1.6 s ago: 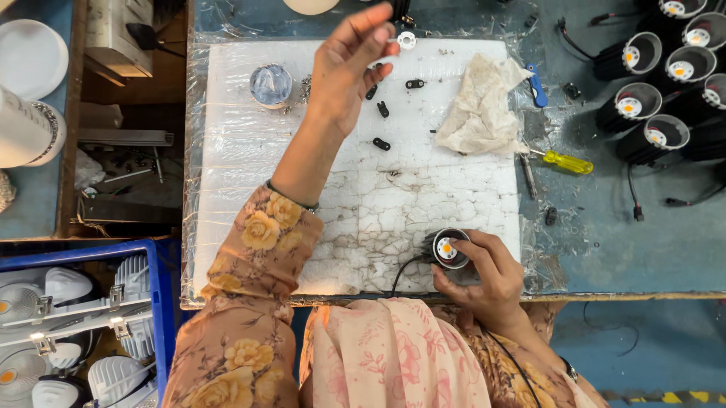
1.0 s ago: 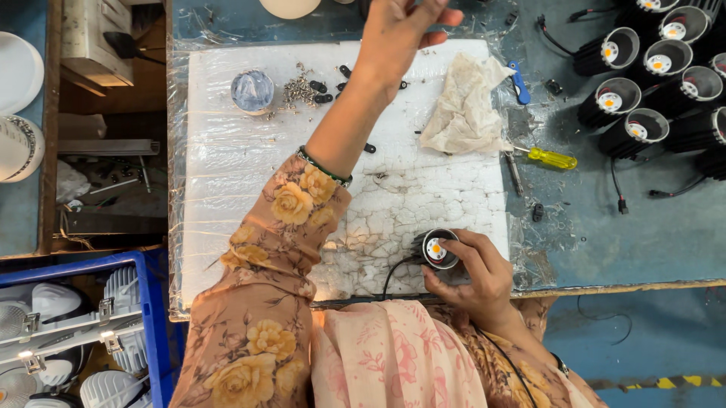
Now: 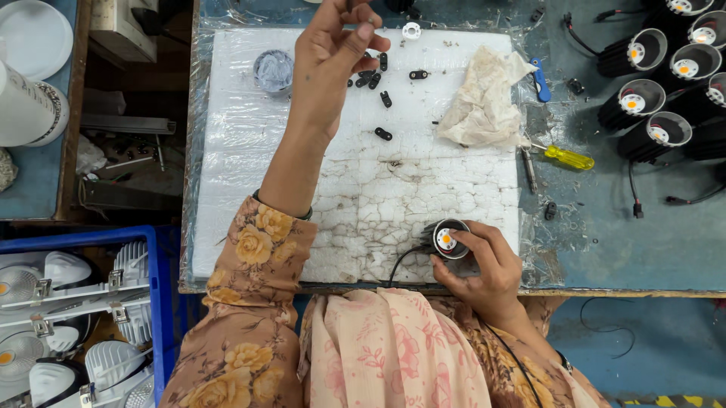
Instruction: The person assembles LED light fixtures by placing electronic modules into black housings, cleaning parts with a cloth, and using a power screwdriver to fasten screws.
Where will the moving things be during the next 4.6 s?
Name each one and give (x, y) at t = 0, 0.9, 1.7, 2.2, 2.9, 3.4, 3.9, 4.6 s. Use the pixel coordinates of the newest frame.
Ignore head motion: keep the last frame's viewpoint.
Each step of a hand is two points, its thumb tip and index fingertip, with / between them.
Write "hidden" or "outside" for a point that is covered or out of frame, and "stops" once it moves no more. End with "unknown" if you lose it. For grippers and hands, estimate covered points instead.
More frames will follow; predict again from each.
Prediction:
left hand: (368, 25)/(371, 9) (391, 21)/outside (382, 18)/(397, 6) (375, 10)/(380, 14) outside outside outside outside

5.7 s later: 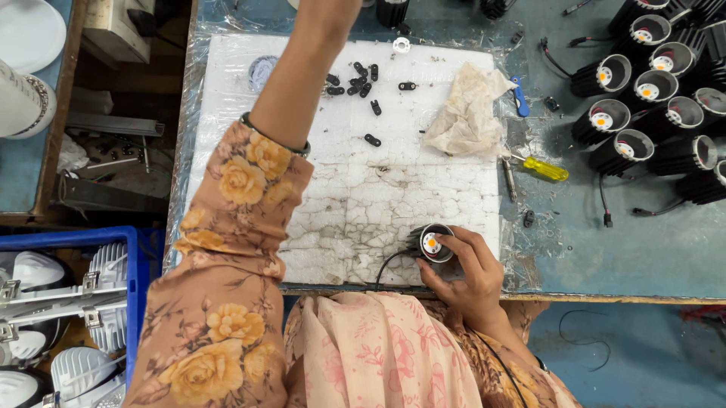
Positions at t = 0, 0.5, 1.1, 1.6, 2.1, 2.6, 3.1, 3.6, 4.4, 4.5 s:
black cylindrical LED housing: (434, 243) (436, 244) (438, 245) (439, 254) (440, 256) (438, 250) (439, 260) (442, 266) (451, 280) (449, 277)
green power screwdriver: hidden hidden (500, 116) (511, 148) (504, 152) (495, 147) (516, 154) (526, 159) (531, 165) (514, 162)
right hand: (423, 258)/(443, 237) (425, 259)/(443, 238) (427, 260)/(445, 238) (426, 261)/(445, 237) (426, 260)/(447, 236) (426, 262)/(445, 237) (426, 262)/(446, 241) (427, 265)/(445, 239) (419, 275)/(467, 246) (418, 277)/(470, 247)

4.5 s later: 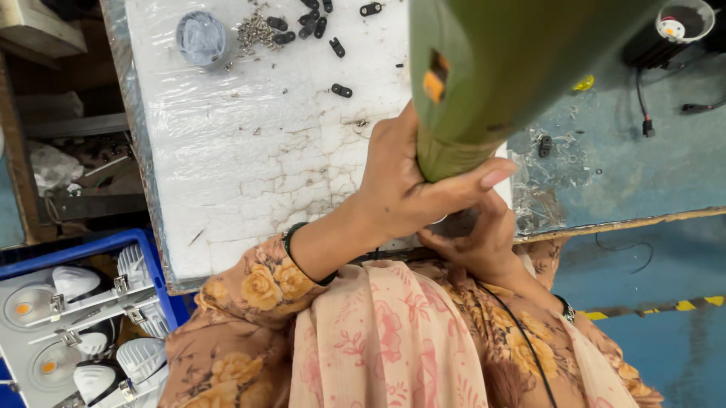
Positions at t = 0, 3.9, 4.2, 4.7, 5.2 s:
black cylindrical LED housing: (454, 223) (475, 223) (474, 224) (472, 225) (484, 235)
green power screwdriver: (499, 74) hidden (674, 126) hidden hidden
left hand: (509, 176)/(489, 102) (481, 255)/(482, 193) (482, 262)/(482, 194) (480, 262)/(480, 196) (489, 263)/(492, 204)

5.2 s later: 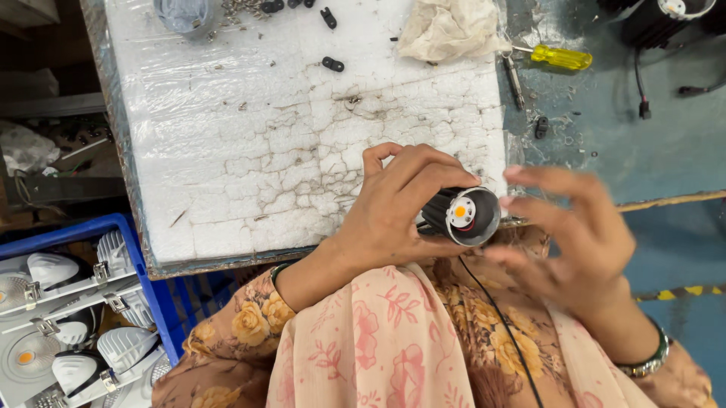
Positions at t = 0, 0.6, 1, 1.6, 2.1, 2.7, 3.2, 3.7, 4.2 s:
black cylindrical LED housing: (464, 214) (479, 222) (478, 223) (479, 224) (479, 225) (480, 229) (479, 227) (476, 228) (472, 230)
left hand: (471, 242)/(471, 180) (478, 247)/(487, 189) (480, 254)/(490, 189) (482, 259)/(491, 189) (480, 263)/(490, 191) (479, 266)/(493, 196) (475, 268)/(492, 196) (475, 269)/(490, 198) (470, 270)/(483, 201)
right hand: (482, 246)/(514, 198) (461, 259)/(489, 215) (460, 262)/(491, 222) (463, 262)/(498, 224) (463, 259)/(491, 219) (465, 257)/(498, 228) (462, 261)/(520, 220) (462, 264)/(518, 220) (465, 260)/(494, 224)

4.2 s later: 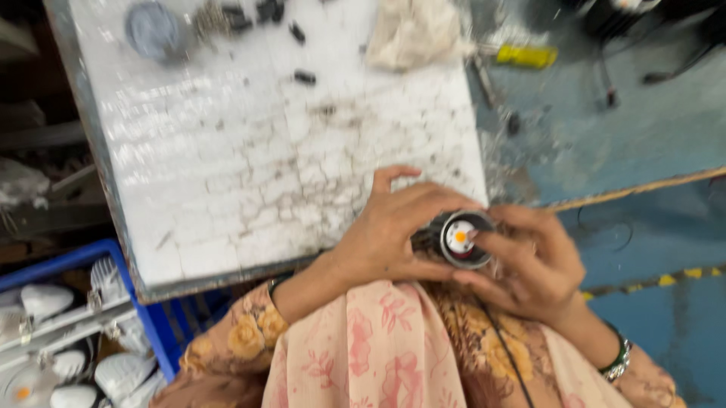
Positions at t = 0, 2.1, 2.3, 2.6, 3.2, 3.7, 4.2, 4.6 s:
black cylindrical LED housing: (461, 239) (456, 186) (466, 205) (444, 215) (454, 220) (459, 230) (460, 242) (463, 238)
left hand: (461, 279)/(470, 211) (463, 211)/(476, 174) (463, 237)/(477, 191) (449, 250)/(456, 190) (453, 255)/(457, 191) (459, 263)/(466, 196) (462, 268)/(467, 209) (464, 268)/(468, 207)

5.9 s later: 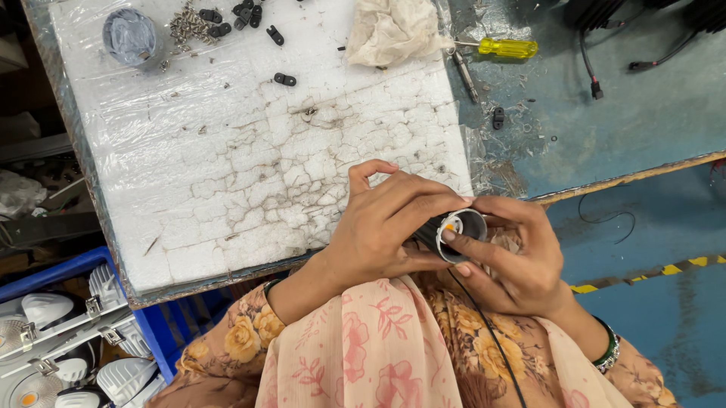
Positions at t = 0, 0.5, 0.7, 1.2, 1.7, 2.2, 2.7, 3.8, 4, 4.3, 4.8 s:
black cylindrical LED housing: (456, 233) (452, 235) (450, 229) (365, 136) (339, 68) (356, 82) (364, 90) (372, 118) stops
crumpled white cloth: (394, 32) (394, 32) (394, 32) (394, 32) outside (475, 43) (462, 68) (448, 96) (454, 110) (459, 119) (452, 117)
left hand: (455, 267)/(460, 201) (459, 270)/(459, 199) (458, 268)/(456, 195) (368, 150)/(374, 94) (367, 115)/(343, 27) (380, 133)/(362, 43) (384, 136)/(368, 48) (386, 154)/(390, 80) stops
right hand: (459, 257)/(453, 233) (468, 268)/(503, 234) (492, 240)/(521, 231) (511, 117)/(504, 103) outside (496, 78)/(509, 55) (474, 108)/(481, 97) (381, 161)/(395, 132) (380, 159)/(398, 132) (377, 164)/(396, 126) (376, 166)/(393, 126)

